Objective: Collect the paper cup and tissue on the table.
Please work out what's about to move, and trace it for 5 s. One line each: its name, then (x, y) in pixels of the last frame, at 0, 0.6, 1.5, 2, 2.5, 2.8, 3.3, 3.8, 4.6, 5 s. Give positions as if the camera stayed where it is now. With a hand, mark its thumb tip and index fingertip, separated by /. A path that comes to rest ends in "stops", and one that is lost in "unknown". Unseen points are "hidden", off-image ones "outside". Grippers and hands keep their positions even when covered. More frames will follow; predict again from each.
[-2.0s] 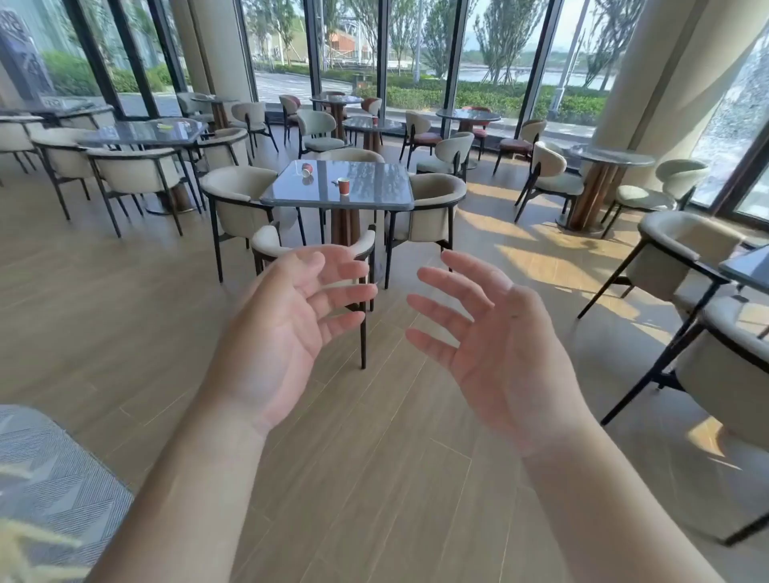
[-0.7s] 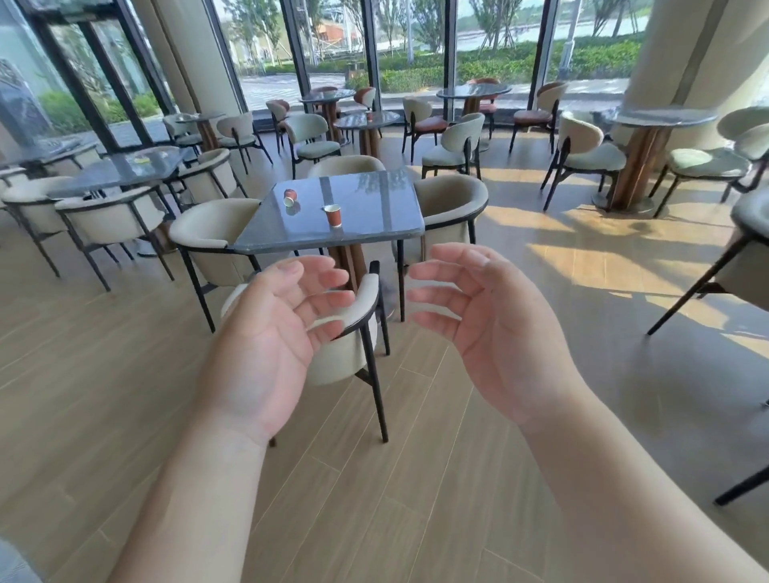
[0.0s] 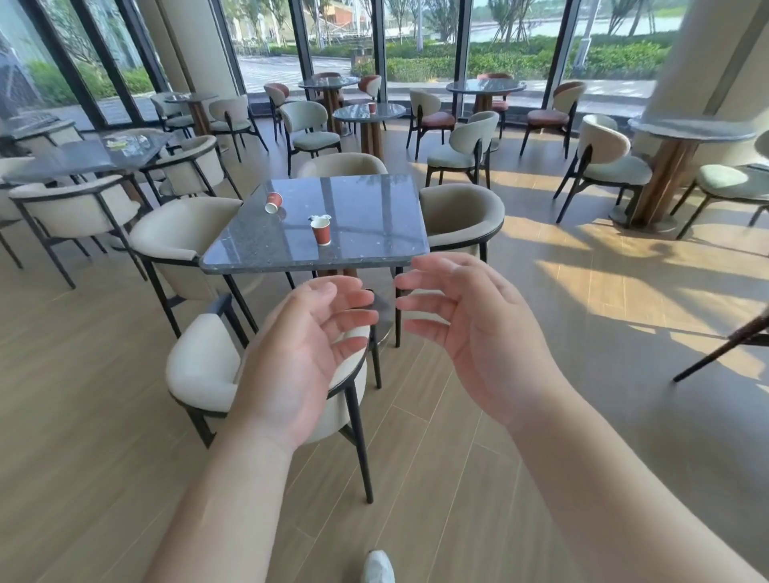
red paper cup: (321, 231) (321, 231) (321, 231) (321, 231) (321, 231) (321, 231) (321, 231) (311, 210) (278, 205) (275, 209)
left hand: (328, 290)/(362, 287) (290, 180)/(306, 175) (392, 141)/(397, 144) (348, 148)/(354, 146) (303, 187)/(305, 182) (303, 200)/(299, 198) (331, 234)/(309, 230) (321, 212)/(304, 203) (287, 202)/(272, 200) (284, 207)/(269, 205)
right hand: (436, 272)/(411, 268) (342, 157)/(336, 160) (408, 125)/(402, 127) (380, 132)/(376, 134) (328, 154)/(326, 158) (321, 176)/(319, 177) (329, 213)/(326, 216) (317, 197)/(313, 201) (270, 191)/(272, 190) (268, 198)/(272, 197)

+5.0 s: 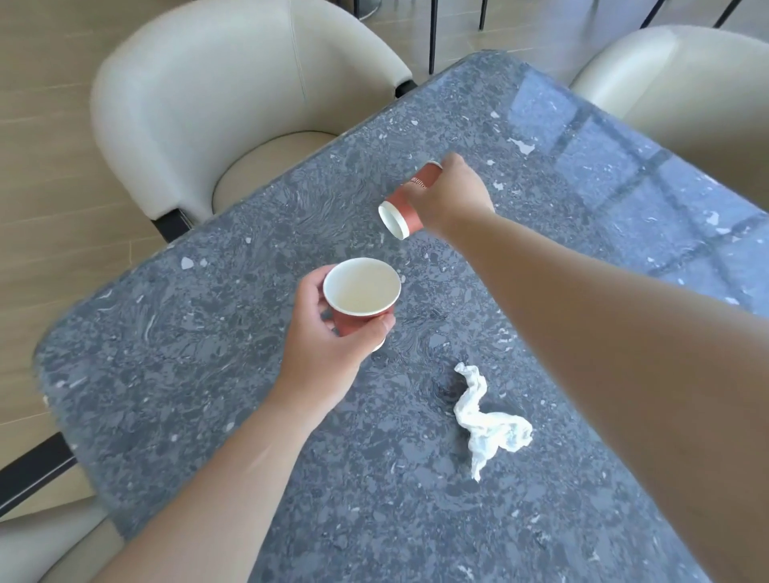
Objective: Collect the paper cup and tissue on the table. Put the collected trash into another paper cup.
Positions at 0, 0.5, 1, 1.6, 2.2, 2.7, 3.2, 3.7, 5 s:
red paper cup: (362, 298) (355, 304) (335, 359) (343, 397) (357, 455) outside hidden hidden hidden
red paper cup: (408, 202) (398, 191) (357, 318) (341, 341) (358, 388) outside hidden hidden hidden
twisted white tissue: (487, 424) (487, 424) (487, 424) (472, 417) (465, 426) outside hidden hidden hidden
left hand: (391, 324)/(348, 272) (383, 330)/(345, 283) (381, 369)/(350, 310) (388, 411)/(331, 325) (407, 490)/(343, 367) outside unknown
right hand: (412, 181)/(435, 173) (431, 173)/(427, 187) (352, 364)/(351, 379) (480, 423)/(469, 379) (509, 440)/(487, 431) unknown

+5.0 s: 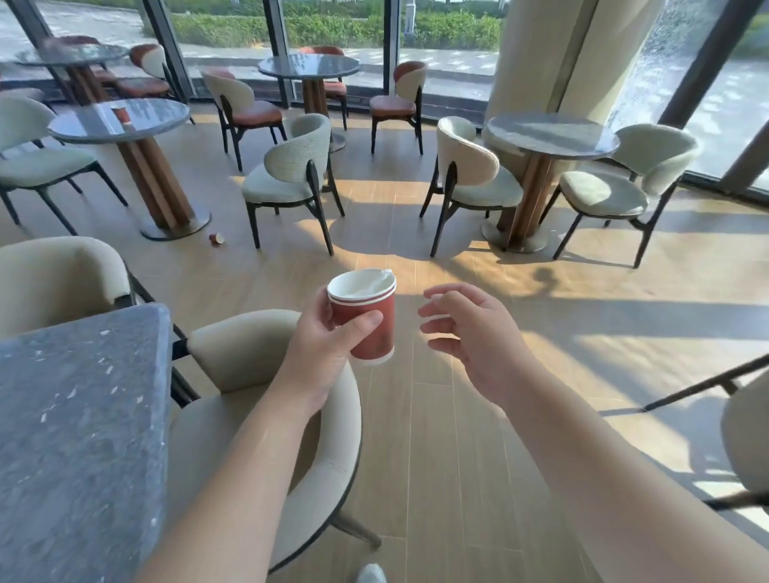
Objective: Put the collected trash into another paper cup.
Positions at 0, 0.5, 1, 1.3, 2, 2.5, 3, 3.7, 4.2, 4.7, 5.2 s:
red paper cup: (365, 323) (358, 249) (422, 183) (442, 158) (320, 132) (268, 118) (251, 104) (197, 104) (154, 93) (132, 99) (143, 102)
red paper cup: (362, 291) (356, 226) (420, 166) (440, 143) (315, 120) (263, 107) (245, 96) (190, 97) (149, 86) (128, 93) (139, 99)
twisted white tissue: (374, 285) (365, 222) (425, 163) (446, 139) (320, 114) (268, 99) (250, 86) (191, 87) (150, 78) (128, 86) (139, 94)
left hand: (378, 320)/(363, 288) (367, 245)/(358, 227) (432, 179)/(416, 163) (452, 156)/(437, 140) (327, 126)/(314, 120) (273, 111)/(260, 109) (255, 97)/(244, 100) (201, 101)/(188, 99) (156, 87)/(147, 89) (136, 93)/(126, 97) (147, 100)/(137, 101)
right hand: (436, 305)/(423, 297) (413, 230)/(403, 226) (451, 171)/(443, 167) (467, 145)/(457, 142) (346, 120)/(340, 119) (288, 99)/(282, 101) (267, 85)/(262, 88) (212, 86)/(208, 87) (169, 81)/(167, 85) (149, 86)/(146, 88) (161, 97)/(157, 99)

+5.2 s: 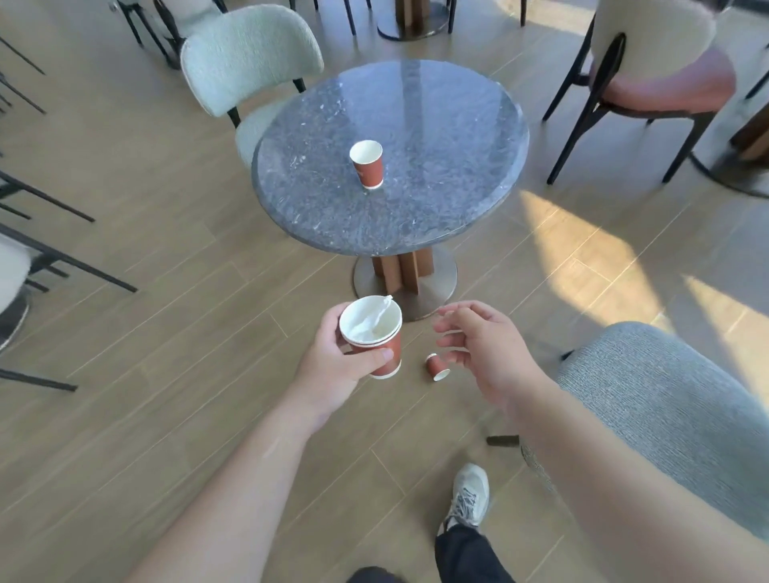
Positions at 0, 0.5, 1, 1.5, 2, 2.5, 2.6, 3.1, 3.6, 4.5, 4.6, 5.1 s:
red paper cup: (376, 345) (379, 321) (385, 340) (400, 354) (395, 355) (392, 355) (393, 357) (382, 300) (376, 225) (377, 166) (376, 153) (386, 127)
red paper cup: (371, 322) (377, 303) (384, 330) (399, 346) (395, 347) (393, 347) (393, 348) (381, 287) (376, 204) (377, 136) (374, 127) (382, 107)
twisted white tissue: (375, 316) (380, 299) (384, 327) (400, 345) (396, 345) (394, 345) (394, 346) (382, 283) (376, 201) (391, 130) (387, 118) (396, 98)
red paper cup: (437, 367) (437, 367) (437, 367) (437, 367) (430, 368) (422, 366) (424, 364) (419, 332) (408, 277) (382, 226) (392, 218) (393, 177)
left hand: (391, 359)/(368, 310) (388, 331)/(376, 297) (392, 347)/(382, 325) (405, 360)/(398, 344) (400, 359)/(393, 344) (399, 360)/(392, 343) (399, 363)/(391, 345) (390, 310)/(379, 281) (384, 244)/(373, 199) (386, 171)/(367, 137) (386, 163)/(361, 111) (396, 150)/(373, 100)
right hand: (451, 321)/(436, 316) (437, 310)/(429, 306) (426, 343)/(423, 347) (431, 358)/(433, 365) (438, 373)/(430, 362) (430, 360)/(428, 358) (431, 357)/(428, 355) (431, 321)/(425, 321) (419, 250)/(412, 248) (392, 196)/(401, 146) (386, 200)/(403, 142) (395, 147)/(410, 108)

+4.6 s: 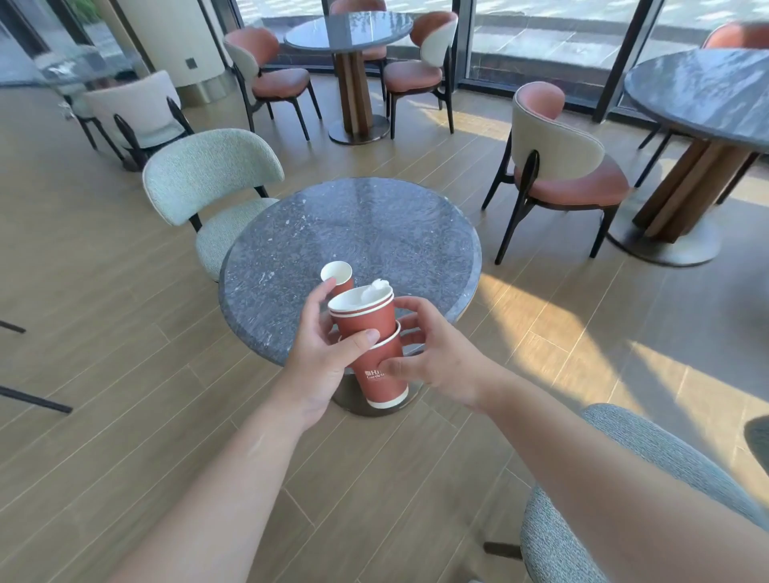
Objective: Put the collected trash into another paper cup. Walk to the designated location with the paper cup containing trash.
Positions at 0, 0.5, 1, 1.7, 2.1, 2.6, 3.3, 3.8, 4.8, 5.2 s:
red paper cup: (365, 325) (373, 300) (301, 269) (239, 220) (306, 248) (287, 226) (259, 196) (115, 201) outside outside
red paper cup: (362, 302) (368, 283) (299, 256) (238, 209) (307, 236) (339, 272) (256, 186) (110, 193) outside outside
twisted white tissue: (374, 293) (380, 274) (308, 250) (244, 205) (307, 234) (339, 271) (262, 183) (117, 186) outside outside
red paper cup: (380, 369) (385, 329) (305, 287) (237, 233) (309, 249) (289, 227) (260, 196) (116, 204) outside outside
red paper cup: (338, 276) (338, 276) (338, 276) (338, 276) (338, 276) (311, 251) (266, 209) (128, 218) outside outside
left hand: (378, 339)/(347, 283) (384, 321)/(357, 274) (314, 284)/(291, 250) (246, 232)/(232, 199) (316, 257)/(301, 223) (344, 288)/(334, 256) (269, 197)/(256, 190) (127, 205)/(120, 196) outside outside
right hand: (379, 368)/(387, 305) (384, 322)/(392, 280) (330, 283)/(337, 259) (329, 285)/(349, 269) (333, 287)/(358, 267) (344, 289)/(349, 277) (269, 211)/(275, 204) (151, 205)/(151, 199) outside outside

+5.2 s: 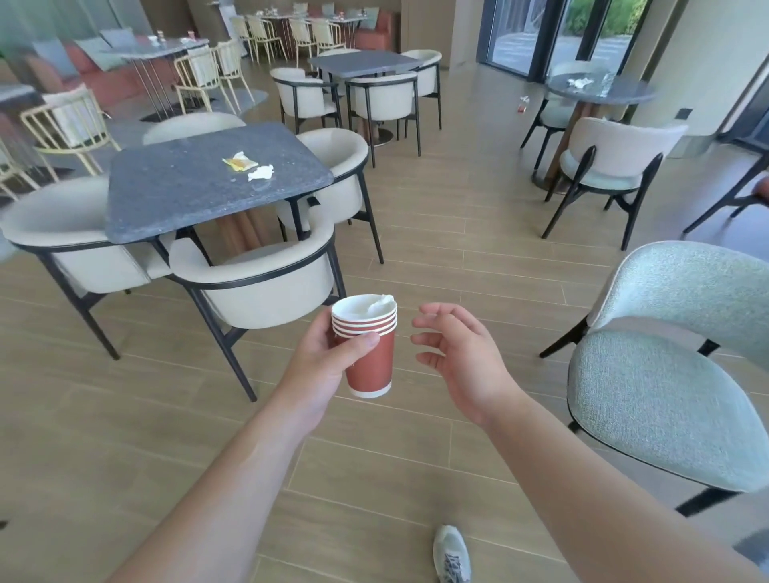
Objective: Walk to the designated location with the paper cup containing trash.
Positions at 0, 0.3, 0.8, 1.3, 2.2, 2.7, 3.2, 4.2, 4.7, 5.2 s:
red paper cup: (364, 325) (411, 243) (379, 180) (320, 157) (333, 111) (348, 88) (307, 97) (235, 127) stops
red paper cup: (364, 310) (412, 232) (378, 171) (319, 150) (332, 106) (346, 83) (304, 93) (231, 124) stops
twisted white tissue: (379, 305) (423, 228) (387, 165) (325, 146) (337, 103) (351, 80) (308, 90) (232, 122) (230, 129) (231, 128)
red paper cup: (365, 332) (412, 249) (380, 185) (321, 160) (334, 114) (350, 91) (308, 99) (237, 128) stops
red paper cup: (368, 364) (413, 276) (387, 208) (327, 178) (339, 129) (355, 104) (316, 111) (246, 137) stops
crumpled white tissue: (261, 173) (261, 173) (261, 173) (261, 173) (261, 173) (261, 173) (261, 173) (259, 175) (253, 197) (259, 189)
left hand: (377, 341)/(368, 313) (424, 252)/(413, 235) (393, 178)/(374, 176) (327, 153)/(321, 157) (342, 108)/(332, 113) (356, 90)/(346, 88) (313, 95)/(303, 99) (242, 122)/(229, 130) (241, 123)/(228, 139) (242, 123)/(228, 140)
right hand: (428, 322)/(418, 312) (459, 247)/(449, 243) (431, 188)/(422, 187) (356, 152)/(353, 153) (362, 108)/(357, 111) (376, 87)/(371, 91) (329, 93)/(326, 94) (261, 145)/(258, 147) (267, 171)/(255, 175) (263, 164)/(263, 165)

